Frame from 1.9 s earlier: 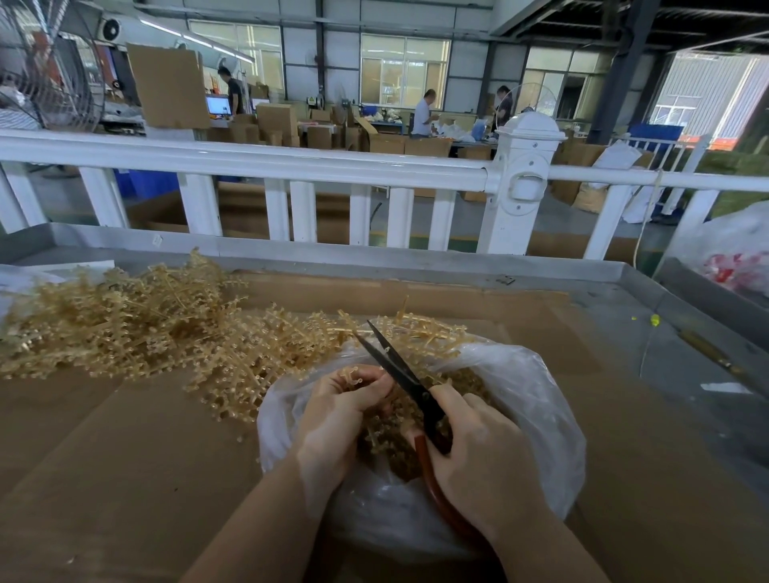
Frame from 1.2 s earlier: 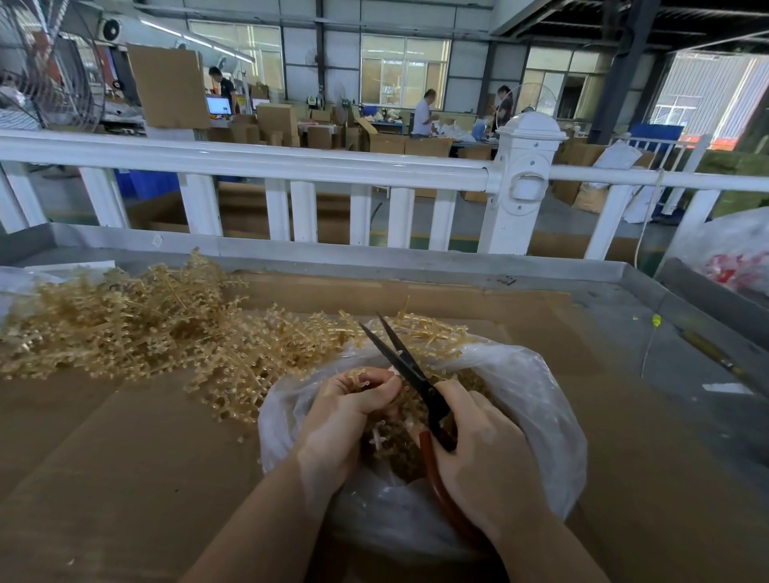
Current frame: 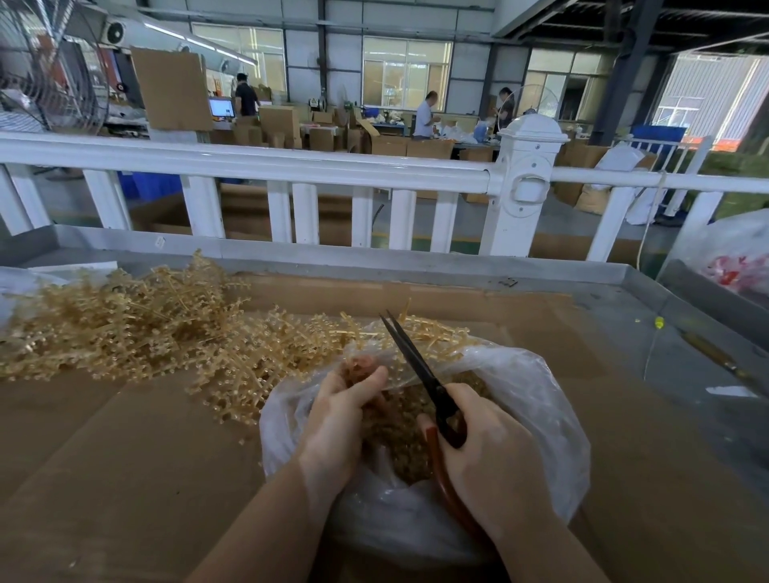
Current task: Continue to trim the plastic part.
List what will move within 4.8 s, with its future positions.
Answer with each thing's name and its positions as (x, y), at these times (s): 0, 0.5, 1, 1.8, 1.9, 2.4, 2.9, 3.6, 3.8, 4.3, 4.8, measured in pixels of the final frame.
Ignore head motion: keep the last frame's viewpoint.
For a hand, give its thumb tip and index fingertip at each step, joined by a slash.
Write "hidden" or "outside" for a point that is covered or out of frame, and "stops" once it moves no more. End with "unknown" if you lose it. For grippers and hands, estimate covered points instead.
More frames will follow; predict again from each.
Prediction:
black scissors with red-brown handles: (445, 404) (437, 407) (442, 405) (440, 407) (440, 406) (443, 405) (447, 401) (434, 413) stops
translucent amber plastic sprig: (367, 370) (375, 367) (386, 377) (384, 374) (387, 376) (388, 373) (385, 366) (377, 359) stops
left hand: (388, 377)/(385, 362) (378, 374)/(380, 359) (383, 378)/(388, 352) (391, 391)/(390, 357) (395, 389)/(397, 370) (385, 384)/(384, 367) (382, 383)/(380, 358) (375, 376)/(370, 351) (377, 381)/(371, 353) (383, 383)/(353, 351) (380, 381)/(357, 352)
right hand: (421, 420)/(429, 402) (406, 425)/(424, 404) (408, 424)/(428, 400) (405, 428)/(423, 404) (406, 428)/(423, 403) (410, 426)/(425, 403) (413, 423)/(428, 395) (403, 440)/(416, 408) (401, 441)/(414, 408) (401, 439)/(416, 417) (399, 438)/(420, 416)

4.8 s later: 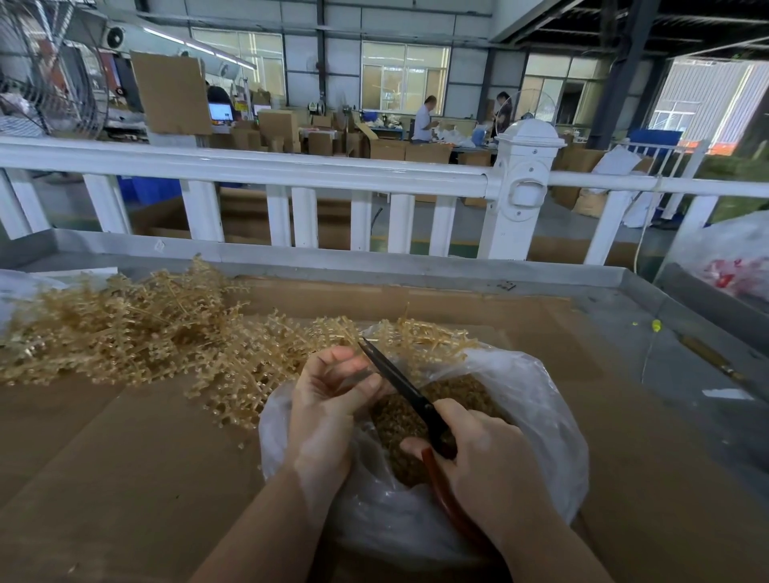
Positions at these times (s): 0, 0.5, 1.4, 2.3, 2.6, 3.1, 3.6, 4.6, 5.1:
translucent amber plastic sprig: (375, 365) (378, 371) (376, 376) (383, 380) (385, 382) (385, 379) (381, 375) (384, 389) (392, 391)
left hand: (380, 385)/(357, 356) (375, 390)/(375, 358) (375, 380)/(371, 371) (387, 392)/(383, 383) (387, 394)/(385, 384) (391, 398)/(392, 361) (383, 384)/(378, 375) (379, 387)/(386, 379) (391, 391)/(397, 384)

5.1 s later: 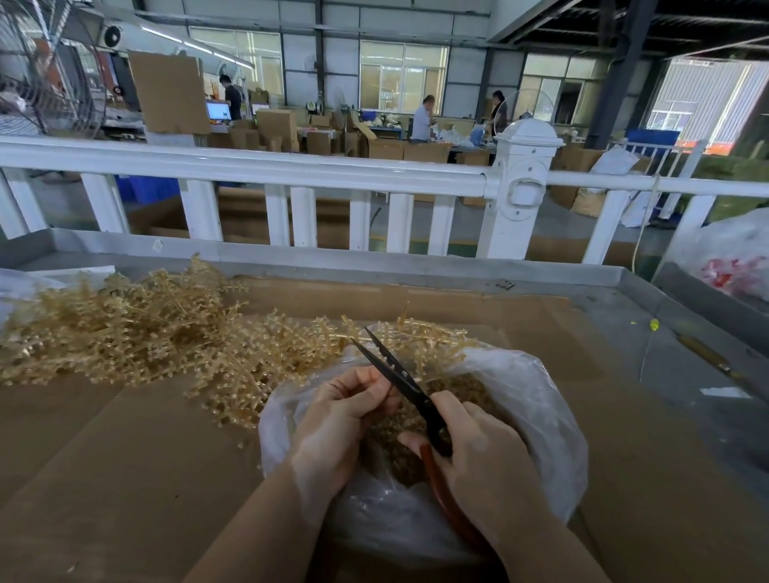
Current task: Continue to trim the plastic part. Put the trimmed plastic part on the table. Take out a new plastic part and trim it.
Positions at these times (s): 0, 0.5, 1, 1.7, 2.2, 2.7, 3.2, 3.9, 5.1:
black scissors with red-brown handles: (433, 416) (432, 417) (454, 400) (461, 399) (453, 402) stops
translucent amber plastic sprig: (392, 389) (393, 387) (384, 365) (405, 340) hidden hidden hidden hidden hidden
translucent amber plastic sprig: hidden hidden hidden hidden hidden hidden (342, 324) (354, 321) (384, 369)
left hand: (390, 390)/(396, 383) (393, 393)/(395, 383) (374, 363)/(374, 365) (389, 343)/(399, 333) (349, 323)/(354, 316) (351, 341)/(342, 322) (341, 340)/(334, 322) (351, 330)/(332, 321) (393, 357)/(388, 354)
right hand: (402, 427)/(421, 415) (402, 435)/(425, 420) (422, 408)/(438, 384) (432, 400)/(441, 385) (426, 404)/(437, 389) (420, 409)/(435, 393) (420, 410)/(434, 389) stops

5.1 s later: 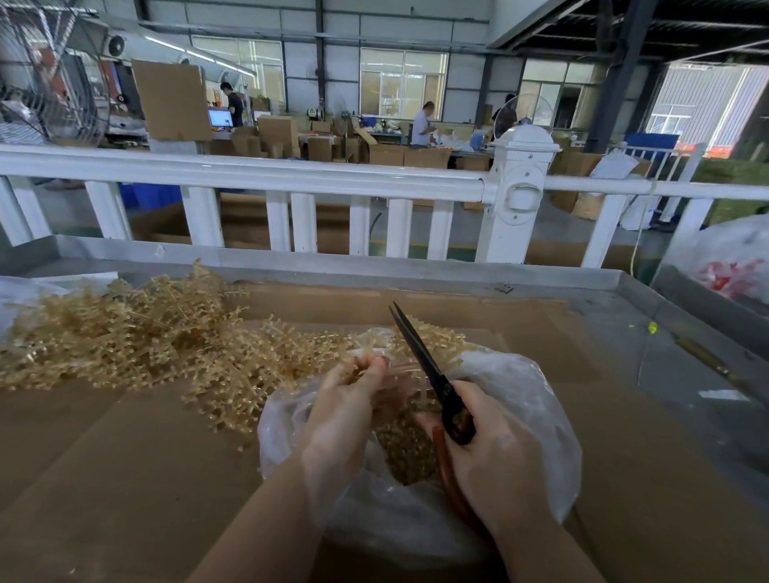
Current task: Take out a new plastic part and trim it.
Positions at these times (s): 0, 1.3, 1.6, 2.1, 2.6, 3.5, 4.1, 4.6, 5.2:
black scissors with red-brown handles: (451, 403) (436, 417) stops
translucent amber plastic sprig: (382, 373) (351, 376) (357, 374) (349, 374) (349, 375) (353, 376) stops
left hand: (391, 361)/(386, 358) (371, 382)/(361, 373) (382, 388)/(372, 368) (378, 383)/(348, 364) (377, 385)/(349, 364) (377, 393)/(350, 369) (383, 395)/(355, 370) (384, 394)/(359, 369) (386, 392)/(362, 373)
right hand: (418, 411)/(434, 388) (407, 436)/(428, 398) (409, 435)/(428, 396) (408, 434)/(427, 397) (405, 440)/(424, 399) (404, 434)/(420, 401) stops

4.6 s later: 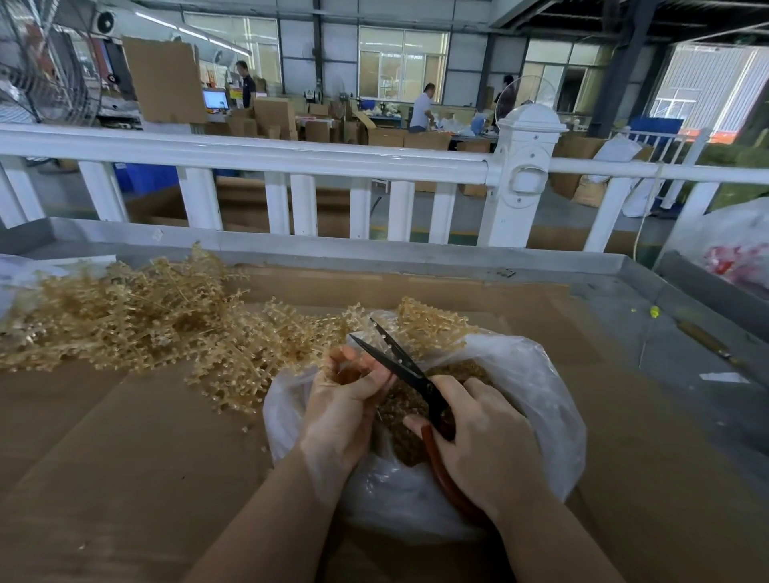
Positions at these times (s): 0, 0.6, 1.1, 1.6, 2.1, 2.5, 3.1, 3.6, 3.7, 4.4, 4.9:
left hand: (388, 375)/(362, 351) (390, 374)/(366, 355) (384, 367)/(364, 355) (377, 367)/(357, 353) (394, 375)/(383, 355) (379, 368)/(367, 349) (395, 376)/(384, 358) (395, 374)/(377, 356) (394, 375)/(372, 360) stops
right hand: (410, 416)/(429, 382) (412, 414)/(429, 382) (414, 415)/(431, 382) (411, 419)/(428, 382) (409, 413)/(428, 385) (409, 417)/(428, 382) (409, 411)/(426, 379) (412, 411)/(429, 386) (413, 411)/(429, 387) (412, 413)/(429, 386) (403, 402)/(422, 376)

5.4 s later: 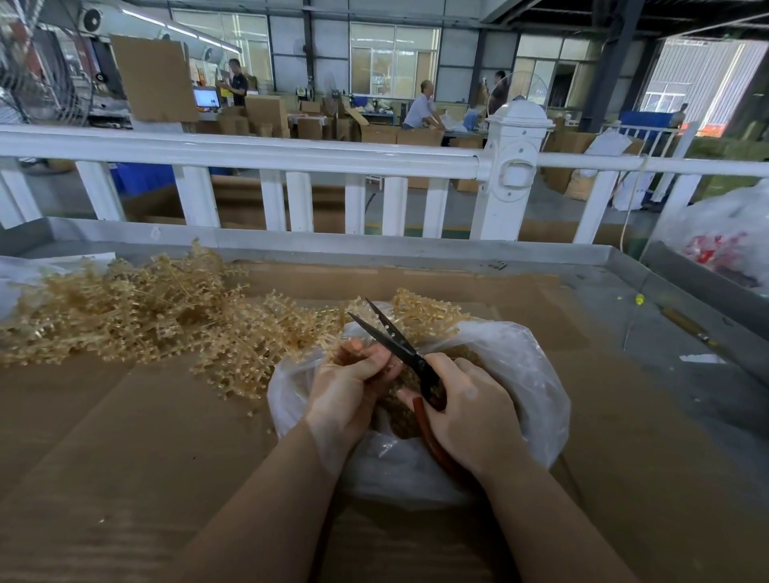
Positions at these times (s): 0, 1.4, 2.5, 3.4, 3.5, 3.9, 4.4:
left hand: (389, 355)/(371, 350) (386, 348)/(375, 337) (390, 350)/(396, 349) (395, 353)/(396, 351) (394, 351)/(397, 349) (394, 352)/(393, 350) (369, 350)/(371, 330)

